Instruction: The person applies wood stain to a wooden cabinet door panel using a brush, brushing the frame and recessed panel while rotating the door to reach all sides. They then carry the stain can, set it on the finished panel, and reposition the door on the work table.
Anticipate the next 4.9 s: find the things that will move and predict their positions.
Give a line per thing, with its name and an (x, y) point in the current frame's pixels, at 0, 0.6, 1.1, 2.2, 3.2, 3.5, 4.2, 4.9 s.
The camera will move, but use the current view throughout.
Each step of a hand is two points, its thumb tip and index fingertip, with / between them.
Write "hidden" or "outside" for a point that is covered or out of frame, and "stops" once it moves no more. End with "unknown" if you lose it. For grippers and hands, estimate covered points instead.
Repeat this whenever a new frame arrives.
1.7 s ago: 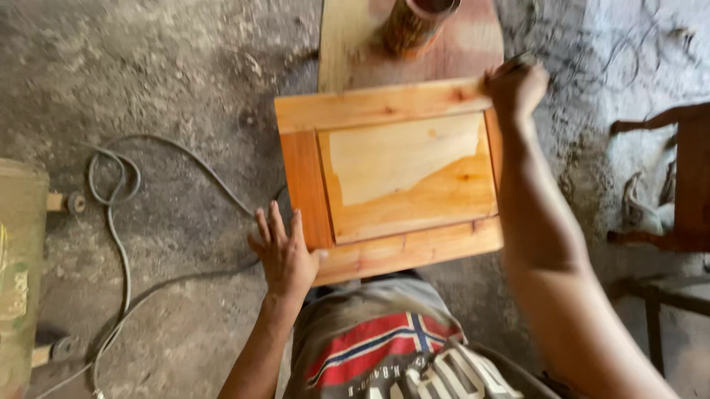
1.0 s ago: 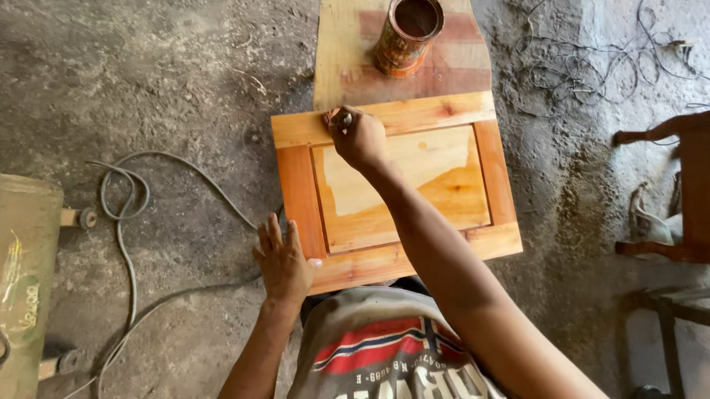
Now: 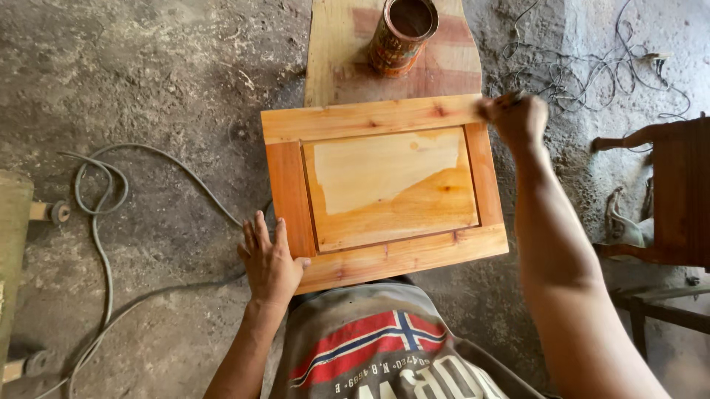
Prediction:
paintbrush with yellow and black handle: (501, 104) (521, 99) (299, 112) (312, 114) (323, 148) (329, 218) (317, 140) (315, 178)
left hand: (309, 261)/(278, 219) (307, 264)/(280, 221) (312, 262)/(282, 220) (320, 256)/(288, 214) (324, 252)/(290, 210) (326, 249)/(293, 211) (328, 255)/(293, 211) (329, 255)/(294, 212)
right hand: (488, 94)/(489, 112) (505, 89)/(506, 102) (295, 103)/(295, 105) (309, 123)/(317, 126) (313, 150)/(324, 165) (324, 212)/(327, 214) (303, 153)/(317, 160) (298, 183)/(313, 187)

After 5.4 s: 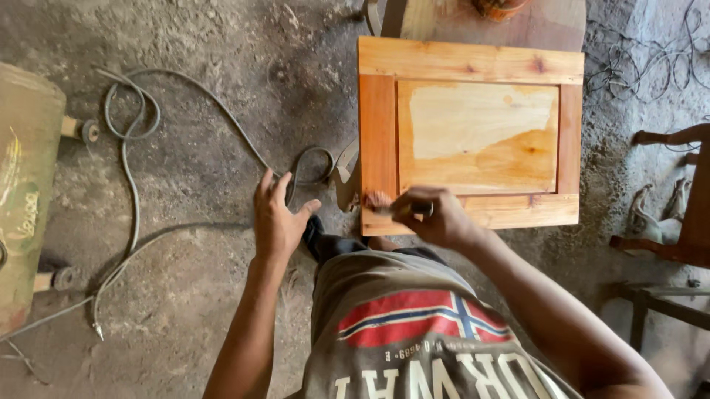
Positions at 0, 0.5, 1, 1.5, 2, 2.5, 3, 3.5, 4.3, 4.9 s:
paintbrush with yellow and black handle: (402, 207) (387, 71) (618, 7) outside outside (581, 86) (556, 152) (532, 156) (443, 105) (504, 78)
left hand: (318, 205)/(285, 175) (329, 220)/(301, 189) (323, 221)/(287, 197) (349, 264)/(307, 254) (354, 262)/(314, 254) (373, 228)/(335, 200) (380, 229)/(361, 170) (384, 234)/(361, 173) (399, 216)/(367, 187) (402, 212)/(371, 181)
right hand: (394, 213)/(394, 206) (387, 72)/(392, 73) (611, 10)/(621, 7) outside outside (590, 73)/(591, 74) (551, 147)/(546, 148) (519, 145)/(517, 154) (455, 101)/(449, 105) (503, 69)/(503, 73)

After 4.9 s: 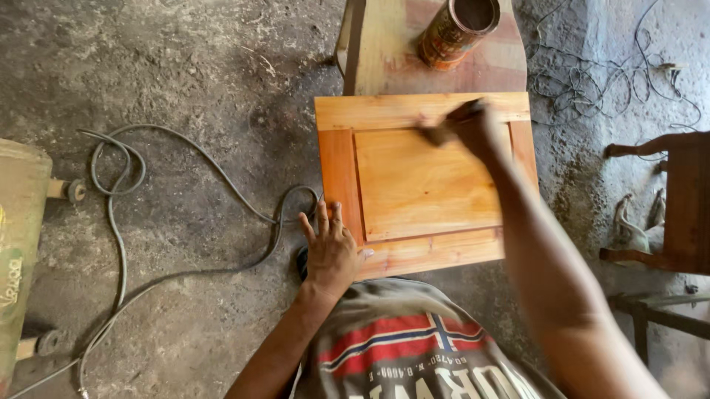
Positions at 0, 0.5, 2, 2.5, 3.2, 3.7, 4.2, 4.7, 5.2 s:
paintbrush with yellow and black handle: (453, 123) (361, 103) (415, 202) (456, 233) (408, 292) (476, 270) (476, 243) (422, 115) (557, 107)
left hand: (372, 253)/(340, 226) (372, 253)/(341, 230) (367, 255)/(340, 229) (358, 271)/(334, 219) (352, 271)/(330, 223) (346, 257)/(328, 223) (364, 260)/(340, 217) (375, 263)/(344, 200) (364, 266)/(337, 205)
right hand: (450, 115)/(451, 118) (358, 105)/(360, 101) (429, 210)/(422, 204) (468, 233)/(454, 234) (413, 306)/(411, 294) (475, 273)/(477, 266) (475, 246)/(477, 241) (429, 110)/(427, 111) (537, 105)/(543, 114)

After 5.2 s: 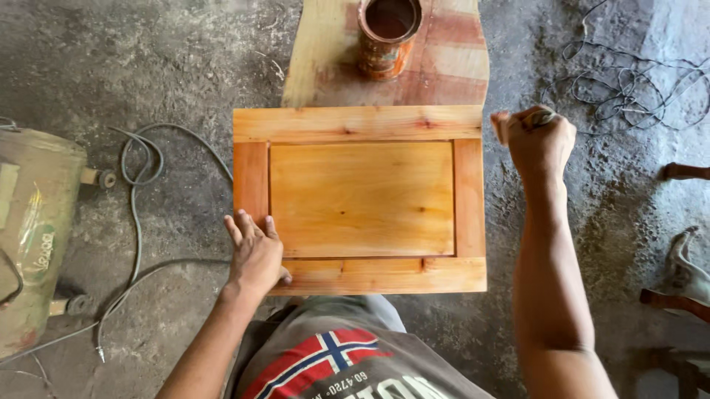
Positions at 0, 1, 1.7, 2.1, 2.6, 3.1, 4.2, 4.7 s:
paintbrush with yellow and black handle: (524, 122) (330, 123) (299, 118) (460, 119) (478, 139) (484, 136) (495, 218) (421, 233)
left hand: (289, 281)/(267, 216) (282, 279)/(265, 220) (280, 268)/(273, 232) (284, 280)/(269, 222) (285, 275)/(263, 215) (284, 271)/(262, 214) (288, 272)/(263, 210) (192, 297)/(162, 273)
right hand: (499, 119)/(508, 130) (335, 129)/(338, 131) (301, 126)/(309, 124) (455, 124)/(467, 120) (472, 135)/(480, 140) (463, 137)/(474, 150) (484, 213)/(487, 214) (405, 223)/(419, 229)

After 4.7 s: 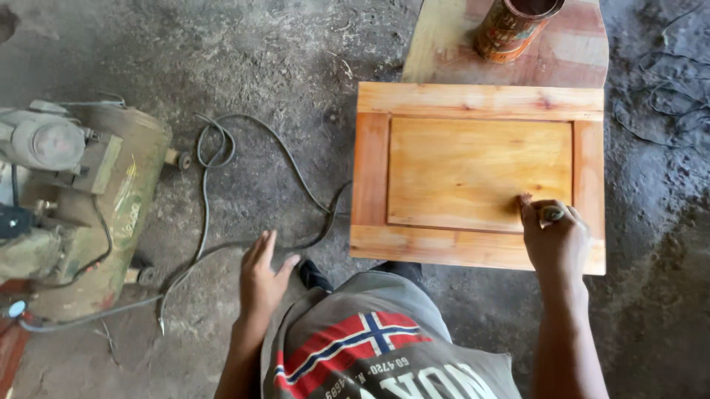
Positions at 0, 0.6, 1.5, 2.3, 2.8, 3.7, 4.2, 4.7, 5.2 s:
paintbrush with yellow and black handle: (540, 211) (490, 208) (415, 158) (388, 117) (550, 44) (529, 141) (443, 153) (526, 145) (607, 139)
left hand: (295, 261)/(271, 234) (246, 200)/(232, 168) (322, 115)/(358, 89) (313, 34)/(342, 15) (335, 33)/(361, 13) (345, 42)/(368, 21) (350, 113)/(395, 104) (336, 121)/(383, 117) (339, 119)/(382, 113)
right hand: (524, 199)/(535, 207) (481, 197)/(485, 200) (421, 154)/(410, 157) (384, 116)/(388, 115) (546, 35)/(548, 45) (544, 133)/(541, 141) (455, 146)/(440, 155) (542, 133)/(530, 150) (618, 127)/(621, 138)

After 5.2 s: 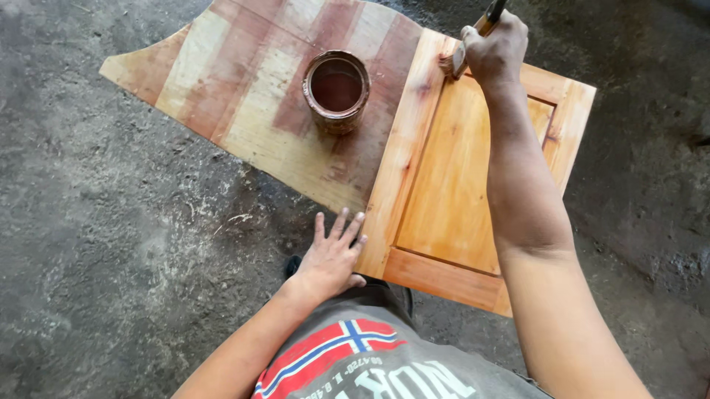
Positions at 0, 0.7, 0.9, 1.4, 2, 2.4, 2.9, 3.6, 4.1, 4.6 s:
paintbrush with yellow and black handle: (473, 40) (538, 271) (551, 297) (455, 337) (404, 358) outside outside outside outside outside
open orange can of wood stain: (336, 92) (336, 92) (336, 92) (336, 92) (347, 96) (349, 110) (458, 212) (689, 394) outside outside
left hand: (363, 284)/(362, 236) (358, 276)/(360, 241) (355, 279)/(359, 243) (313, 174)/(289, 104) (356, 135)/(358, 46) (359, 132)/(362, 40) (460, 225)/(511, 161) (651, 377)/outside outside outside
right hand: (465, 26)/(479, 28) (536, 264)/(538, 266) (546, 287)/(549, 286) (455, 326)/(464, 326) (394, 357)/(407, 358) outside outside outside outside outside

